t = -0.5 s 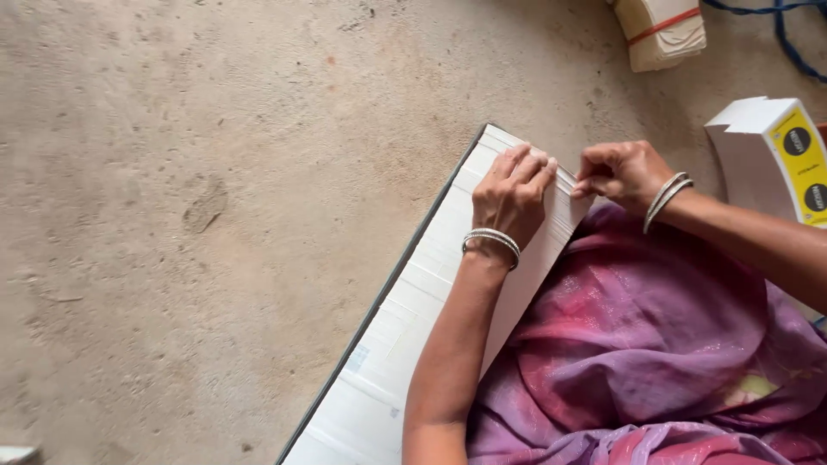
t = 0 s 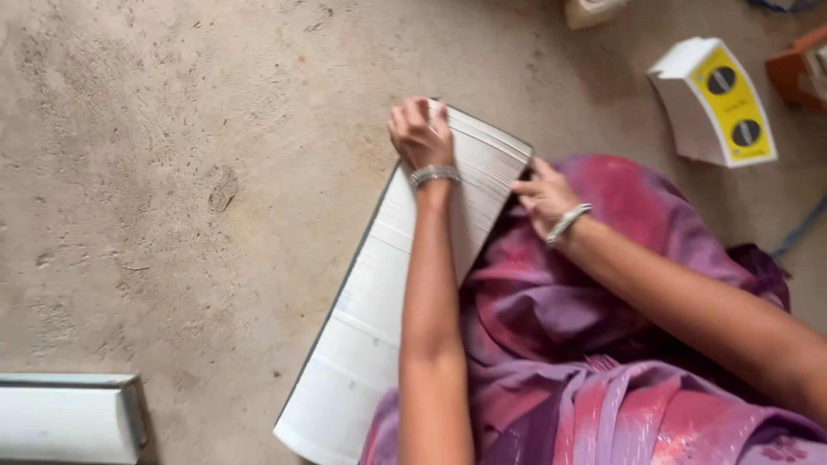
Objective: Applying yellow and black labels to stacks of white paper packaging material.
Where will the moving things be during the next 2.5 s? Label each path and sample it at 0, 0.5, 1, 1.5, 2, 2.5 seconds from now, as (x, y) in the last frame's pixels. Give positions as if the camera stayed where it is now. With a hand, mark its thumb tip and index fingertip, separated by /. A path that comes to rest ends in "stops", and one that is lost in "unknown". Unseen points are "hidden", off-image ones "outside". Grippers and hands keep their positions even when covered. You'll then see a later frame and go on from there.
long tray of stacked white paper blanks: (394, 284) (406, 280) (417, 285) (408, 281) stops
small bunch of yellow and black printed sleeves: (733, 105) (733, 105) (733, 105) (733, 105) (738, 147) (538, 121)
left hand: (438, 110)/(423, 105) (451, 108)/(434, 106) (505, 177)/(510, 126) (492, 172)/(482, 172) (493, 177)/(487, 176) (491, 188)/(483, 185)
right hand: (519, 184)/(523, 161) (519, 189)/(530, 151) (519, 198)/(534, 172) (676, 177)/(751, 133) (708, 172)/(765, 149) (551, 114)/(552, 105)

